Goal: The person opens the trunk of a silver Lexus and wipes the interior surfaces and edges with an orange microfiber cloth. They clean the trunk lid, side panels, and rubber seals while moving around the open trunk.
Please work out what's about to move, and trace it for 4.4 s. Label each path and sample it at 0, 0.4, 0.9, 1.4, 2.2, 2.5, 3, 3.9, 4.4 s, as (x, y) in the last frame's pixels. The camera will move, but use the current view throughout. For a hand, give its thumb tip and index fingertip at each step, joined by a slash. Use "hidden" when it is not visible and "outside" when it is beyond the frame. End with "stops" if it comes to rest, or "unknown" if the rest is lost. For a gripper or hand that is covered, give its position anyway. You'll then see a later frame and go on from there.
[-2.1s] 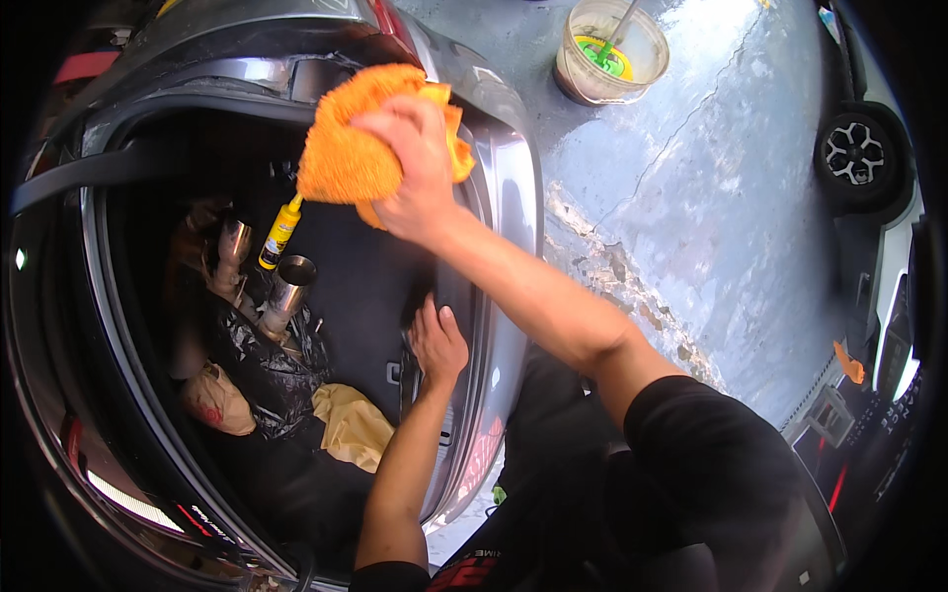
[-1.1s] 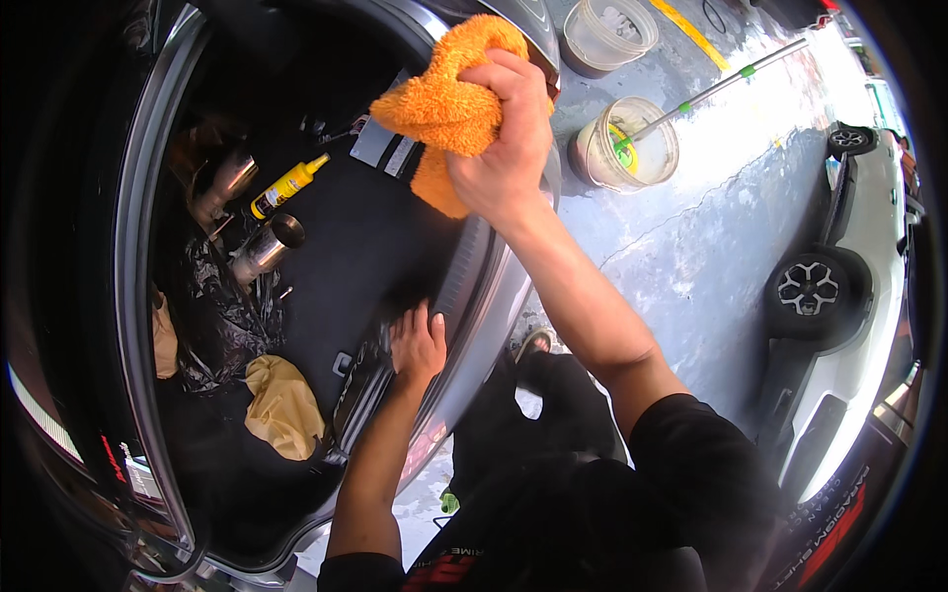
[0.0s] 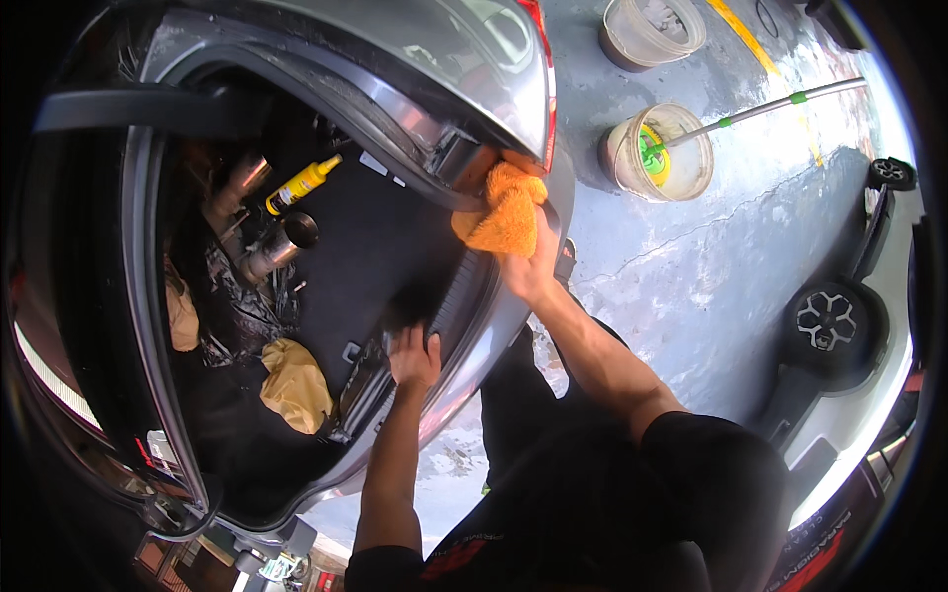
orange microfiber cloth: (504, 210) (503, 213) (508, 197) (514, 196) (507, 204) (564, 194) (533, 190) (553, 164) (548, 179)
right hand: (476, 228)/(495, 187) (489, 218)/(506, 180) (518, 203)/(541, 179) (531, 190)/(558, 171) (529, 189)/(552, 168) (566, 201)/(592, 182) (538, 172)/(570, 158) (543, 159)/(572, 143) (530, 164)/(563, 147)

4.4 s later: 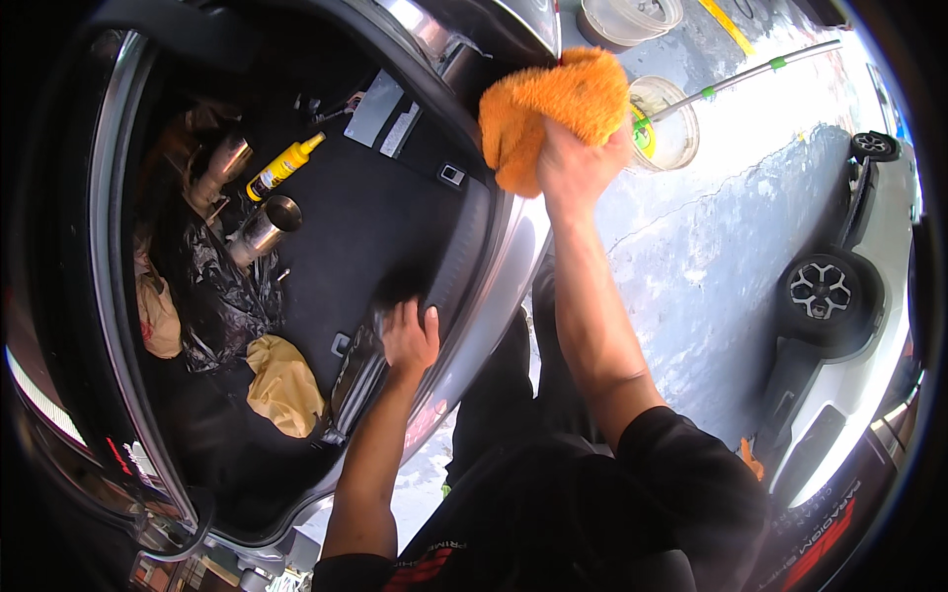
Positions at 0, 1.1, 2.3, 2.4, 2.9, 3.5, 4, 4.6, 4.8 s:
orange microfiber cloth: (551, 111) (472, 214) (441, 221) (440, 214) (436, 215) (434, 216) (430, 219) (501, 217) (524, 193)
left hand: (431, 309)/(415, 295) (406, 289)/(402, 279) (567, 85)/(426, 79) (565, 84)/(424, 78) (562, 85)/(415, 81) (559, 82)/(408, 82) (556, 83)/(402, 85) (404, 247)/(364, 229) (426, 281)/(393, 276)
right hand: (531, 96)/(564, 78) (439, 240)/(443, 212) (439, 238)/(439, 221) (441, 235)/(439, 219) (441, 218)/(436, 218) (444, 235)/(440, 219) (440, 242)/(436, 217) (483, 242)/(486, 215) (488, 251)/(498, 195)

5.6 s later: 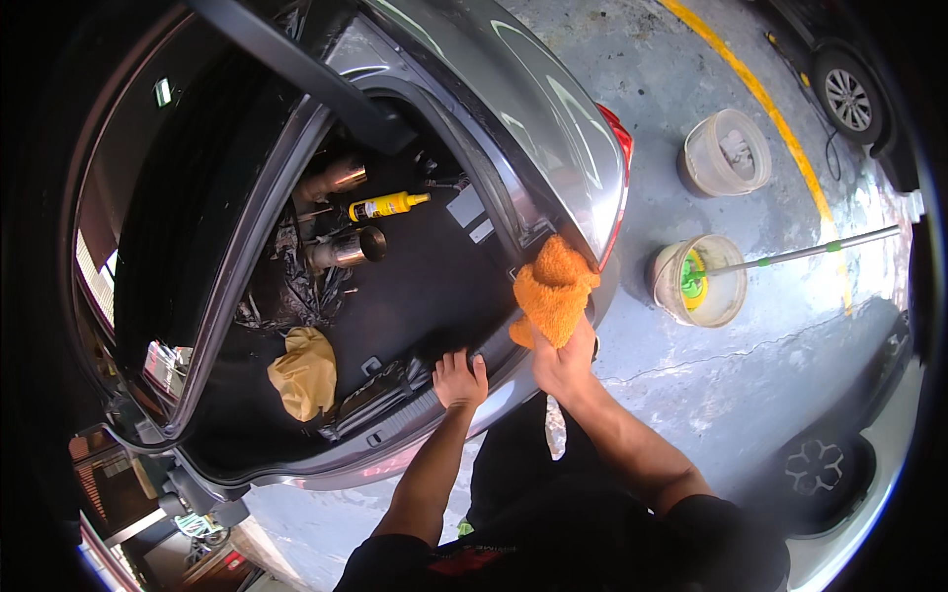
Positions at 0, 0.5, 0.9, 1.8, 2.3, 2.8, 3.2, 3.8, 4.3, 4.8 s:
orange microfiber cloth: (554, 290) (531, 251) (531, 359) (436, 57) (473, 75) (489, 87) (588, 294) (519, 126) (576, 326) (563, 341)
left hand: (478, 358)/(464, 348) (485, 348)/(471, 341) (531, 371)/(488, 315) (388, 19)/(376, 39) (466, 47)/(422, 30) (467, 74)/(437, 80) (553, 294)/(544, 283) (556, 134)/(484, 99) (559, 350)/(530, 320) (534, 409)/(503, 375)
right hand: (522, 318)/(525, 276) (518, 246)/(534, 207) (519, 358)/(515, 326) (656, 271)/(635, 250) (664, 279)/(645, 260) (679, 235)/(657, 210) (637, 174)/(603, 143) (694, 242)/(672, 215) (615, 292)/(583, 248) (588, 331)/(577, 300)

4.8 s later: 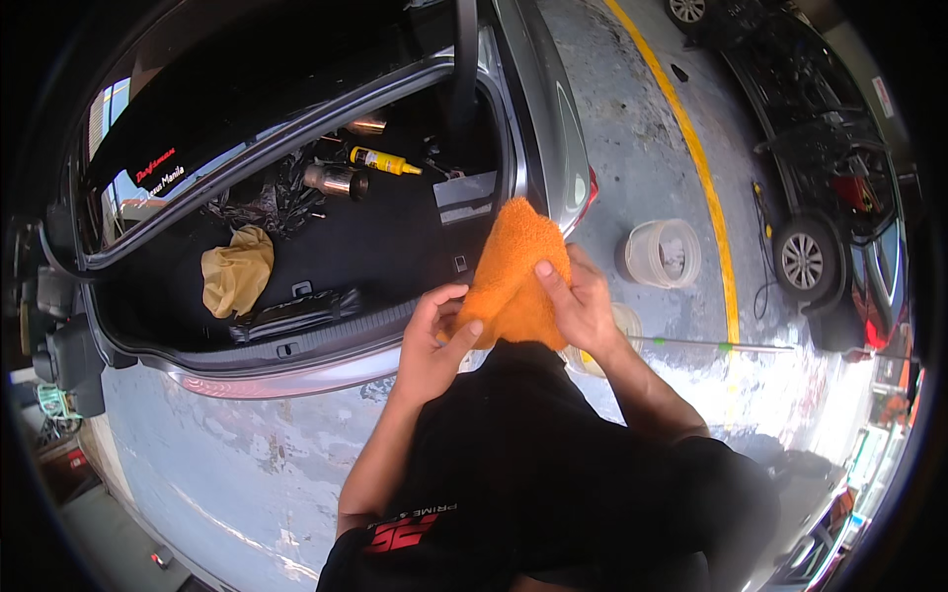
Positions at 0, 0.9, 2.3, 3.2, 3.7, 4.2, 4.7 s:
orange microfiber cloth: (515, 278) (503, 242) (515, 236) (517, 271) (512, 278) (491, 269) (505, 265)
left hand: (474, 326)/(461, 293) (400, 318)/(398, 295) (386, 335)/(381, 310) (389, 361)/(388, 341) (378, 371)/(377, 352) (399, 375)/(399, 355) (402, 389)/(401, 370)
right hand: (539, 269)/(533, 256) (502, 237)/(517, 211) (508, 226)/(543, 212) (518, 229)/(523, 223) (522, 235)/(538, 226) (517, 227)/(524, 216) (519, 256)/(537, 244)

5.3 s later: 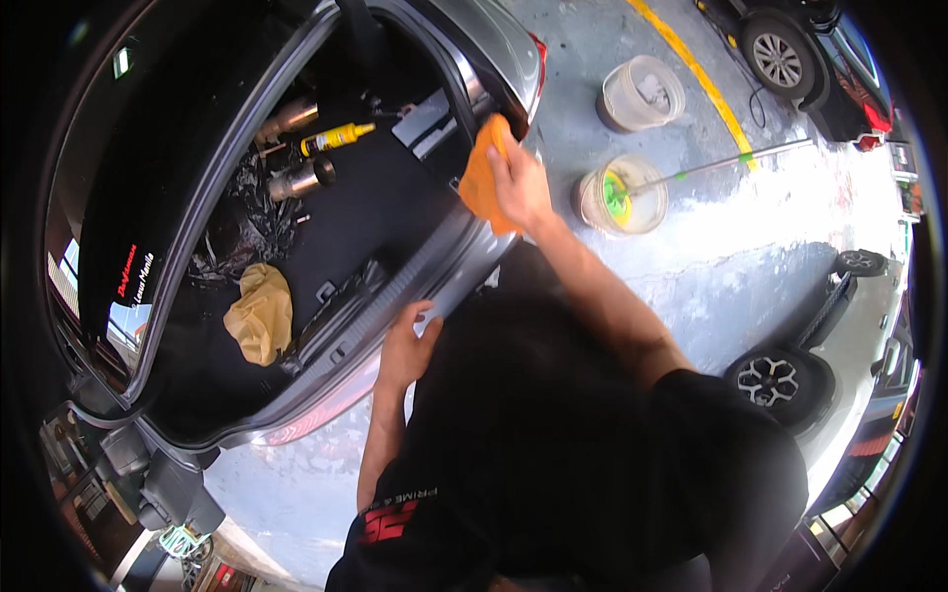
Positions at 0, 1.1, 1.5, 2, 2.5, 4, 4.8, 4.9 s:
orange microfiber cloth: (489, 175) (467, 186) (390, 138) (391, 153) (384, 152) (414, 20) (418, 15) (419, 15)
left hand: (441, 322)/(431, 305) (406, 238)/(406, 199) (398, 159)/(378, 142) (324, 149)/(314, 143) (366, 156)/(358, 151) (335, 220)/(337, 213) (336, 26)/(341, 15) (336, 23)/(341, 13)
right hand: (494, 149)/(502, 130) (524, 116)/(490, 116) (459, 202)/(387, 102) (420, 168)/(391, 128) (413, 131)/(404, 128) outside outside outside

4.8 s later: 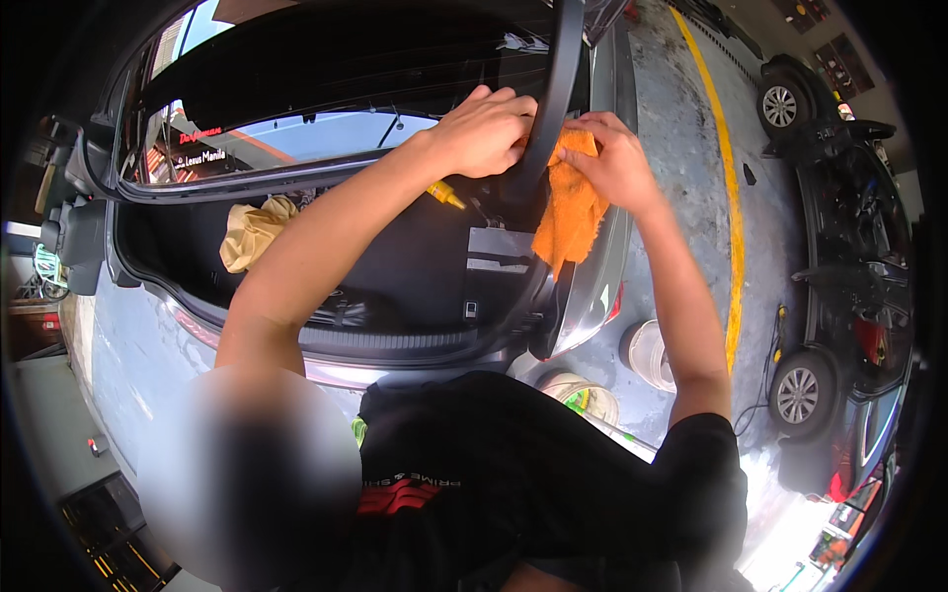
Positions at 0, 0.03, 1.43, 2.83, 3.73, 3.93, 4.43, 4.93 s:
orange microfiber cloth: (570, 200) (571, 201) (479, 131) (341, 157) (355, 152) (403, 132) (436, 116) (433, 113)
left hand: (512, 145)/(526, 139) (515, 143)/(527, 138) (391, 163)/(407, 141) (375, 177)/(375, 156) (403, 173)/(403, 148) (474, 164)/(471, 141) (491, 160)/(504, 136) (513, 140)/(515, 130)
right hand: (568, 148)/(572, 122) (566, 148)/(570, 121) (716, 232)/(721, 206) (565, 296)/(568, 271) (559, 334)/(561, 312) (528, 333)/(526, 313) (542, 317)/(538, 298) (546, 163)/(541, 146)

